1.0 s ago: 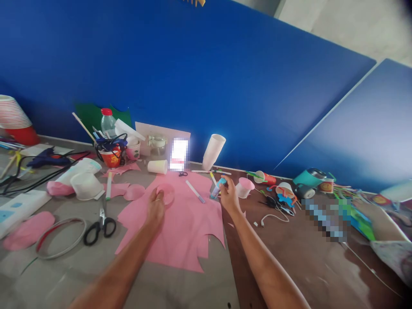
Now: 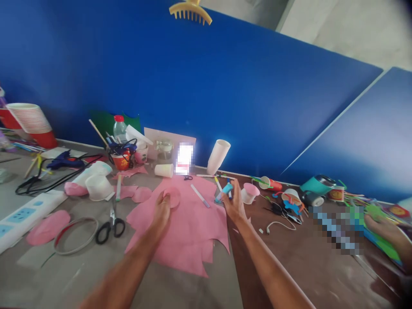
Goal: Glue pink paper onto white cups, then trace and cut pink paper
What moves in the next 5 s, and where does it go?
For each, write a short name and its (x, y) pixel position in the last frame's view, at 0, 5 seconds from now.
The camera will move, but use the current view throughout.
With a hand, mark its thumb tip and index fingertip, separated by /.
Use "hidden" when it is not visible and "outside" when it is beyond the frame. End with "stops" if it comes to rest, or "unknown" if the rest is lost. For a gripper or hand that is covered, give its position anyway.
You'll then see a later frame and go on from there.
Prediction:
pink paper circle: (172, 197) (183, 198)
white paper cup: (164, 170) (196, 204)
blue glue stick: (221, 196) (236, 203)
blue glue stick cap: (228, 188) (246, 207)
left hand: (172, 192)/(170, 190) (185, 201)/(184, 194)
right hand: (224, 192)/(231, 180) (195, 214)/(192, 222)

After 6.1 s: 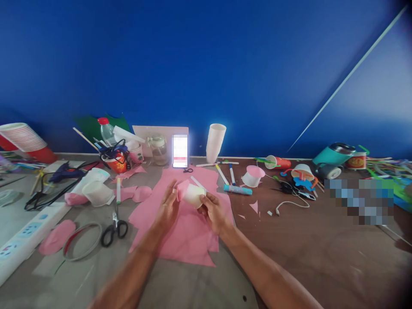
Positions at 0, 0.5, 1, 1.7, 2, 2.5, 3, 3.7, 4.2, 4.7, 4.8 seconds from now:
pink paper circle: (182, 189) (182, 191) (183, 191) (188, 184) (186, 183) (187, 180) (204, 195) (201, 193) (201, 192) (201, 191) (196, 188)
white paper cup: (194, 196) (190, 203) (190, 202) (191, 197) (189, 197) (187, 195) (198, 210) (197, 209) (197, 209) (198, 206) (195, 204)
left hand: (175, 188)/(176, 178) (179, 189)/(183, 185) (179, 191)/(179, 183) (191, 198)/(192, 189) (189, 197)/(193, 194) (182, 190)/(192, 192) (194, 201)/(201, 204) (194, 199)/(200, 203) (195, 199)/(200, 203) (194, 197)/(201, 203) (194, 197)/(199, 198)
right hand: (199, 194)/(199, 200) (196, 196)/(197, 202) (197, 195)/(197, 201) (197, 193)/(198, 197) (199, 191)/(196, 203) (204, 192)/(203, 195) (215, 183)/(202, 181) (204, 190)/(194, 192) (206, 188)/(193, 191) (211, 184)/(199, 181) (217, 182)/(205, 178)

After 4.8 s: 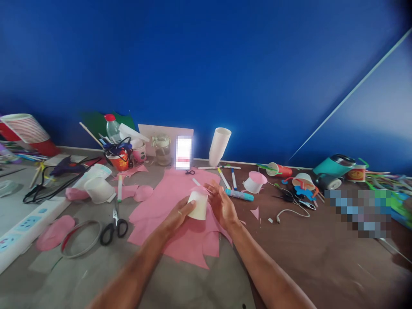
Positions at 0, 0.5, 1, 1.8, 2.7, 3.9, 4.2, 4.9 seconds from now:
pink paper circle: (200, 191) (186, 182) (191, 191) (197, 197) (198, 195) (197, 185) (196, 190) hidden
white paper cup: (198, 206) (189, 196) (188, 201) (194, 206) (200, 208) (200, 198) (198, 201) (197, 203)
left hand: (197, 200)/(202, 200) (192, 194)/(189, 188) (196, 202)/(186, 189) (200, 207)/(193, 192) (200, 207)/(200, 192) (187, 197)/(182, 190) (184, 197)/(183, 191) (181, 198)/(185, 196)
right hand: (221, 186)/(208, 181) (193, 209)/(195, 189) (209, 197)/(207, 183) (203, 199)/(202, 183) (209, 199)/(206, 181) (199, 202)/(199, 190) (193, 208)/(199, 192) (192, 211)/(197, 193)

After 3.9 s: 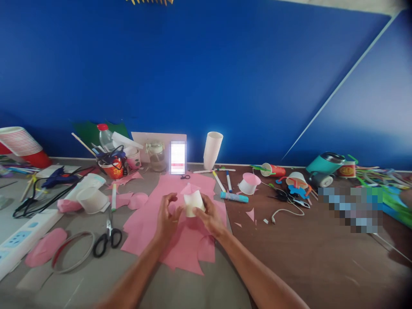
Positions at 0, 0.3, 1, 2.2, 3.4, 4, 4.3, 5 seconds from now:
white paper cup: (194, 203) (193, 207) (191, 209) (191, 209) (196, 197) (195, 199) (186, 193) (180, 190)
left hand: (182, 202)/(176, 196) (178, 203)/(177, 197) (175, 204)/(180, 202) (173, 207)/(178, 190) (190, 209)/(188, 201) (186, 206)/(182, 208) (181, 200)/(176, 203) (178, 198)/(173, 202)
right hand: (193, 208)/(193, 195) (188, 213)/(193, 197) (187, 216)/(191, 198) (187, 217)/(191, 197) (205, 195)/(197, 195) (204, 195)/(195, 197) (202, 197)/(189, 200) (200, 202)/(190, 201)

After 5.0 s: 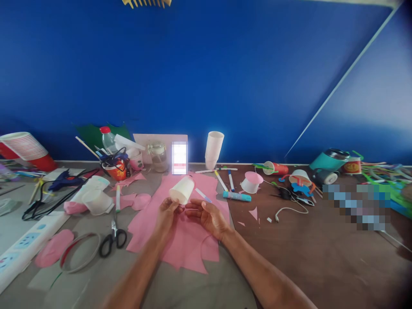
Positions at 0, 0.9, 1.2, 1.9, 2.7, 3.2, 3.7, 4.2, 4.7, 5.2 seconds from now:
pink paper circle: hidden (187, 186) (181, 190) (173, 188) (138, 178) stops
white paper cup: (182, 190) (195, 198) (188, 200) (174, 196) (142, 186) stops
left hand: (180, 198)/(176, 202) (187, 204)/(194, 204) (187, 203)/(187, 198) (177, 201)/(170, 194) (185, 212)/(189, 198) (183, 212)/(186, 204) (176, 207)/(177, 200) (170, 203)/(171, 195) (185, 211)/(184, 200) (186, 212)/(187, 205)
right hand: (202, 202)/(192, 201) (202, 202)/(197, 198) (201, 205)/(198, 192) (171, 200)/(176, 196) (142, 187)/(148, 183) (193, 225)/(191, 212) (204, 244)/(201, 222) (210, 234)/(206, 223) (213, 227)/(210, 210) (210, 233)/(209, 221)

